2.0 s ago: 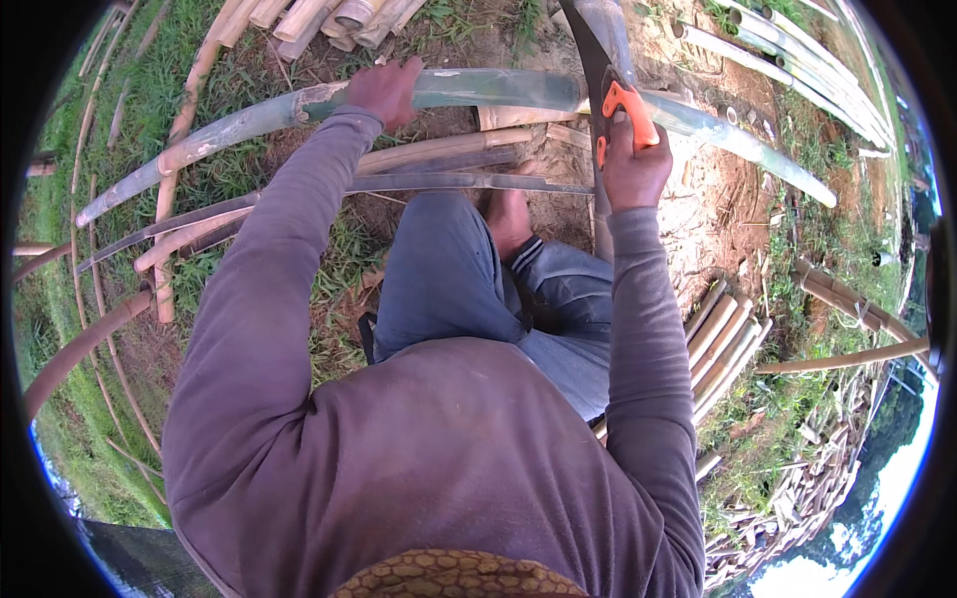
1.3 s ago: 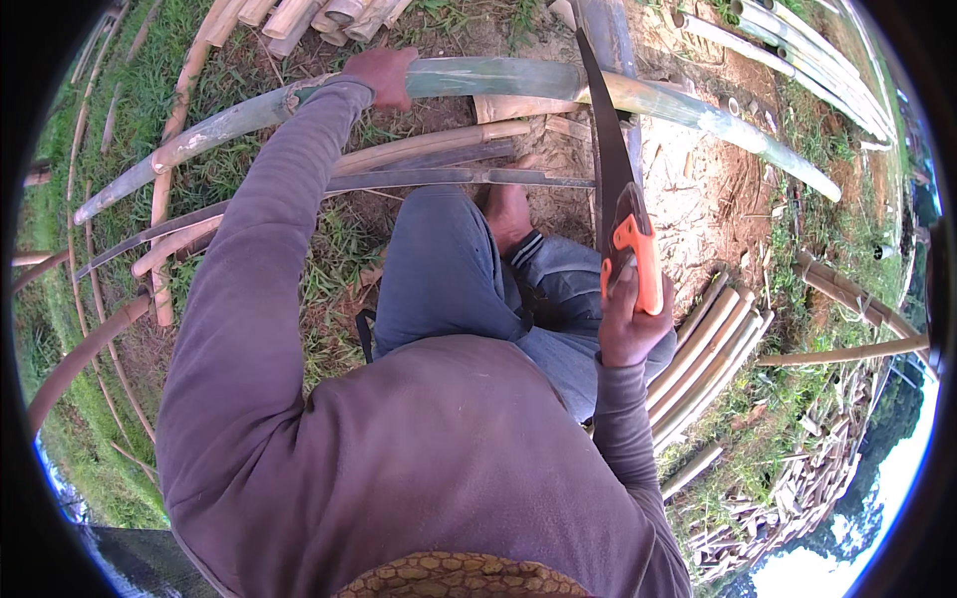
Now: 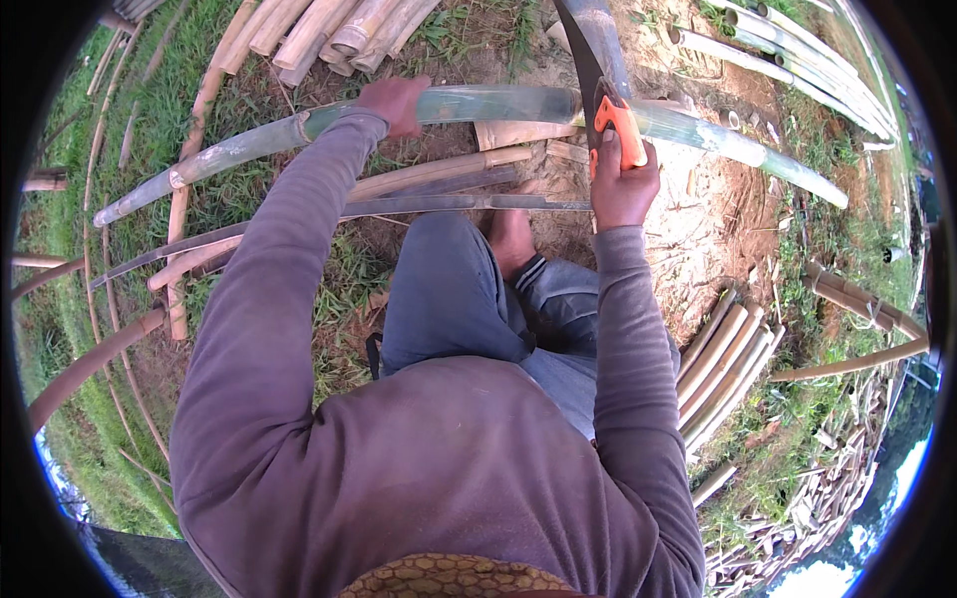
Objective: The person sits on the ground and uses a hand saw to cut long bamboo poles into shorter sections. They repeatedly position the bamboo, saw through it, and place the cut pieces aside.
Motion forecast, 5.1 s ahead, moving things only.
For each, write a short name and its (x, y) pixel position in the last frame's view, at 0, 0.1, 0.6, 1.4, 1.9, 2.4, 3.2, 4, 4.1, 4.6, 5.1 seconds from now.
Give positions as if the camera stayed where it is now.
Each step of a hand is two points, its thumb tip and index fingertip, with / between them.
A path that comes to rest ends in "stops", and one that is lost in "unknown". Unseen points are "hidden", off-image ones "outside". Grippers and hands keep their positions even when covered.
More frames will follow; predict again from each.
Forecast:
hand saw with orange handle: (597, 87) (601, 118) (595, 92) (601, 216) (592, 243) (711, 318) (693, 315) stops
long green-grey bamboo section: (307, 127) (306, 126) (308, 122) (298, 131) (308, 131) (338, 186) (376, 281) (551, 110) (565, 91) (569, 84) (430, 56)
left hand: (415, 129)/(420, 91) (415, 132)/(420, 95) (412, 127)/(419, 90) (405, 135)/(414, 91) (402, 140)/(411, 97) (475, 193)/(483, 160) (256, 264)/(262, 260) (547, 60)/(538, 55) (557, 31)/(546, 30) (597, 295)/(591, 249) (498, 279)/(492, 253)
right hand: (609, 144)/(614, 145) (612, 190)/(619, 189) (605, 161)/(613, 162) (603, 268)/(609, 265) (587, 317)/(606, 310) (695, 327)/(709, 330) (794, 380)/(789, 351) (723, 451)/(717, 436) (718, 455)/(712, 440) (675, 413)/(658, 390) (521, 281)/(512, 276)

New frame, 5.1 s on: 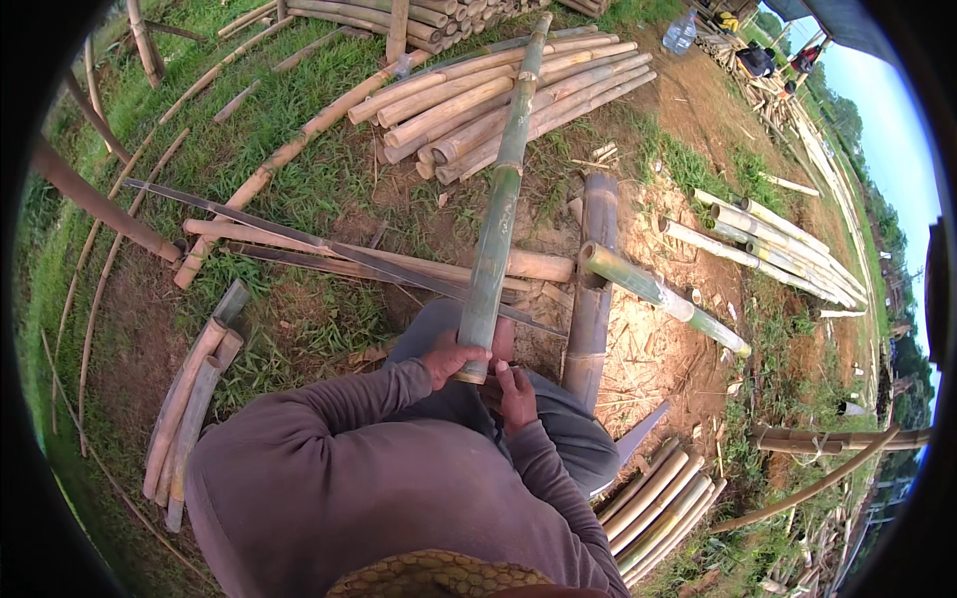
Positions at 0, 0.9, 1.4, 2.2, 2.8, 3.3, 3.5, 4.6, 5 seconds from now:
long green-grey bamboo section: (505, 187) (487, 104) (505, 112) (535, 143) stops
green bamboo section: (673, 303) (673, 303) (673, 303) (614, 267) (533, 303) (756, 263) (714, 247) (492, 247) (504, 254)
slim tan bamboo stick: (359, 253) (359, 253) (359, 253) (359, 253) (359, 253) (359, 253) (359, 253) (376, 260) (397, 245)
long thin dark bamboo strip: (332, 247) (332, 247) (332, 247) (332, 247) (332, 247) (332, 247) (332, 247) (353, 264) (353, 290)
left hand: (491, 356)/(489, 341) (387, 187)/(379, 154) (476, 171)/(465, 138) (443, 227)/(467, 191) (328, 384)/(333, 342) (587, 342)/(588, 288) (593, 192)/(582, 178) (401, 273)/(396, 260) (452, 284)/(452, 260)
right hand: (505, 368)/(495, 370) (504, 408)/(515, 407) (507, 406)/(515, 408) (499, 394)/(507, 396) (536, 280)/(523, 286) (746, 205)/(758, 204) (689, 258)/(715, 229) (517, 300)/(524, 267) (562, 317)/(569, 291)

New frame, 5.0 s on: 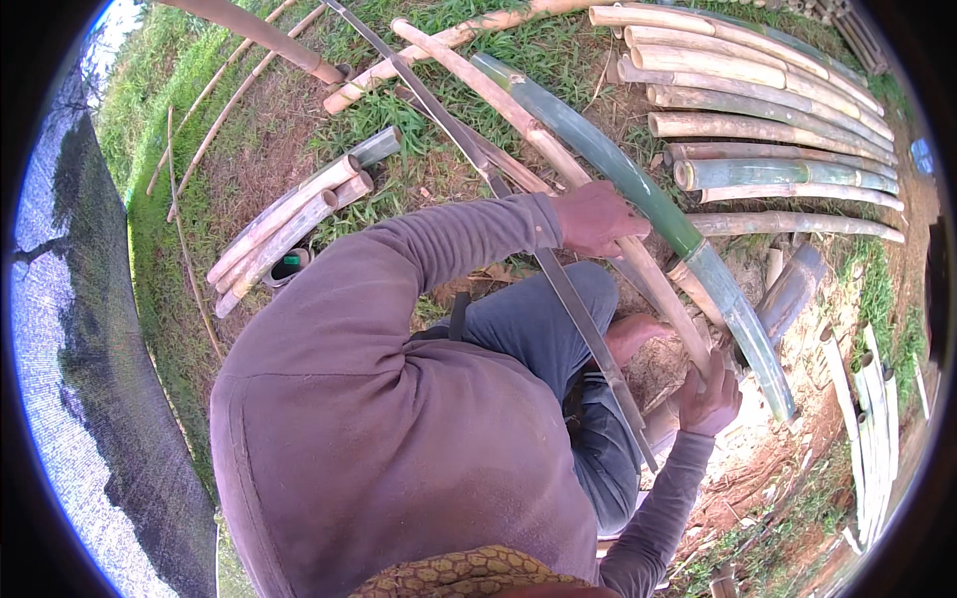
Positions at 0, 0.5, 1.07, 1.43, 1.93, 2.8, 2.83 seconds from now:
hand saw with orange handle: (656, 502) (656, 502) (656, 502) (656, 502) (656, 502) (647, 537) (657, 543)
slim tan bamboo stick: (580, 182) (629, 215) (641, 213) (666, 219) (677, 234) stops
left hand: (614, 262)/(630, 237) (669, 311)/(695, 290) (683, 301)/(701, 282) (697, 290)/(731, 266) (695, 282)/(730, 277) (685, 276)/(721, 267) (687, 277)/(723, 268)
right hand: (691, 366)/(715, 349) (728, 409)/(752, 386) (737, 401)/(761, 378) (751, 363)/(772, 349) (706, 440)/(722, 442) (602, 529)/(602, 528) (610, 535)/(612, 535)

